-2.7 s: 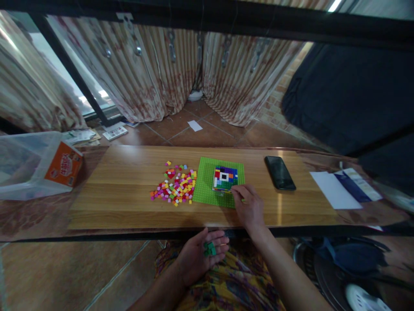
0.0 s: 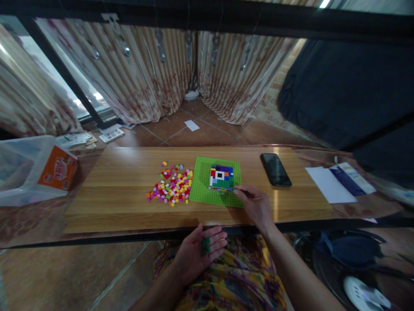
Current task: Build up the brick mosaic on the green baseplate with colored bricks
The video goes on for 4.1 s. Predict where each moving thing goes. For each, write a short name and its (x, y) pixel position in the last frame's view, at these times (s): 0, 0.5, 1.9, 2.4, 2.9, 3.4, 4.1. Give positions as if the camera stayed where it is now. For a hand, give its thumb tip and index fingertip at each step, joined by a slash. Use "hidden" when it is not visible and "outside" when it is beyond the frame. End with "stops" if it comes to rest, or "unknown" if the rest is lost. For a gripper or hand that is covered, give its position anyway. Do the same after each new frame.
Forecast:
handful of green bricks: (206, 245) (205, 246) hidden (196, 225) (207, 228) (198, 218) (197, 218)
left hand: (203, 226)/(220, 229) (203, 226)/(221, 230) (204, 234)/(211, 239) (190, 209)/(206, 209) (199, 204)/(218, 206) (200, 204)/(208, 204) (200, 206)/(207, 205)
right hand: (236, 191)/(235, 189) (231, 188)/(233, 186) (228, 198)/(221, 172) (228, 202)/(223, 189) (212, 222)/(202, 215) (230, 176)/(226, 177) (225, 174)/(223, 176)

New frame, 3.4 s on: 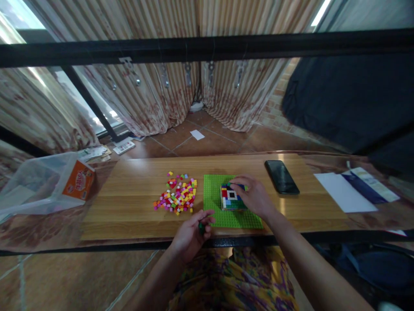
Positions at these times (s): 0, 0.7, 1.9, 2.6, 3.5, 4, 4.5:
handful of green bricks: (202, 227) (201, 227) hidden hidden (209, 214) (209, 224) hidden
left hand: (204, 213)/(212, 213) (204, 215)/(211, 214) (223, 193)/(225, 184) (223, 194)/(225, 187) (194, 192)/(216, 192) (214, 209)/(216, 215) (219, 205)/(219, 214)
right hand: (233, 185)/(229, 185) (228, 183)/(226, 185) (223, 187)/(220, 183) (224, 186)/(219, 185) (215, 214)/(207, 209) (221, 216)/(215, 212) (223, 213)/(218, 209)

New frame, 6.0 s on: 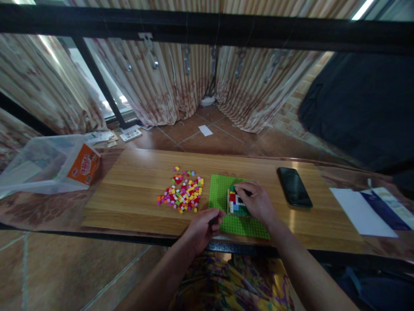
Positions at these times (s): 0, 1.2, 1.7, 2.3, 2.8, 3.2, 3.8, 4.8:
small green brick: hidden hidden (233, 209) (236, 190) (235, 188) (238, 188) hidden hidden
left hand: (221, 211)/(224, 216) (206, 202)/(220, 208) (210, 208)/(221, 209) (211, 211)/(223, 210) (211, 213)/(223, 211) (211, 213)/(223, 211) (210, 211)/(223, 210) (203, 206)/(221, 206)
right hand: (238, 188)/(233, 189) (213, 228)/(211, 227) (236, 213)/(234, 211) (241, 192)/(236, 188) (238, 192)/(235, 186) (240, 187)/(240, 183) (234, 186)/(232, 188) (213, 223)/(211, 223)

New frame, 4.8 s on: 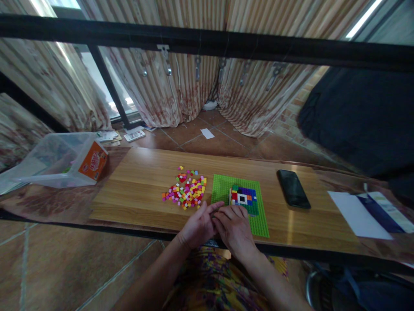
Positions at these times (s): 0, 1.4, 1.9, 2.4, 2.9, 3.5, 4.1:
left hand: (206, 203)/(223, 203) (208, 203)/(224, 205) (193, 204)/(203, 203) (176, 193)/(183, 192) (179, 171)/(186, 165) (183, 175)/(189, 171) (165, 184)/(169, 177)
right hand: (216, 218)/(213, 219) (241, 187)/(236, 188) (236, 184)/(234, 182) (205, 177)/(204, 176) (198, 176)/(190, 173) (197, 182)/(189, 181) (185, 181)/(184, 182)

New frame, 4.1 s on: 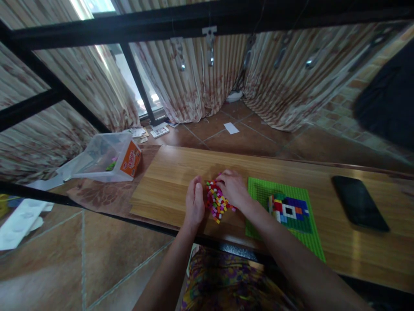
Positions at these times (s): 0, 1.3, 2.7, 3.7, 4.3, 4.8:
pile of loose colored bricks: (217, 200) (224, 195) (224, 192) (222, 194) (219, 193) (220, 187)
left hand: (199, 186)/(202, 179) (213, 216)/(214, 214) (216, 217)/(218, 211) (210, 207)/(211, 209) (210, 199)/(214, 200) (217, 202)/(220, 199)
right hand: (217, 183)/(216, 183) (229, 217)/(224, 215) (224, 208)/(224, 210) (232, 206)/(227, 204) (228, 198)/(224, 198) (226, 200)/(221, 197)

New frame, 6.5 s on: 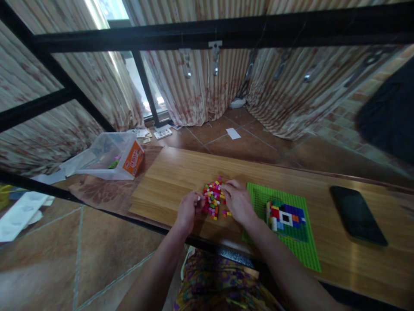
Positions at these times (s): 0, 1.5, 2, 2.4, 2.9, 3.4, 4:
left hand: (200, 197)/(202, 202) (221, 194)/(221, 204) (208, 194)/(208, 202) (205, 199)/(205, 202) (201, 201)/(206, 204) (194, 202)/(198, 204) (199, 205)/(200, 207)
right hand: (224, 190)/(219, 191) (222, 203)/(219, 204) (228, 201)/(226, 204) (221, 202)/(218, 204) (218, 203)/(217, 206) (210, 202)/(207, 204) (215, 202)/(215, 204)

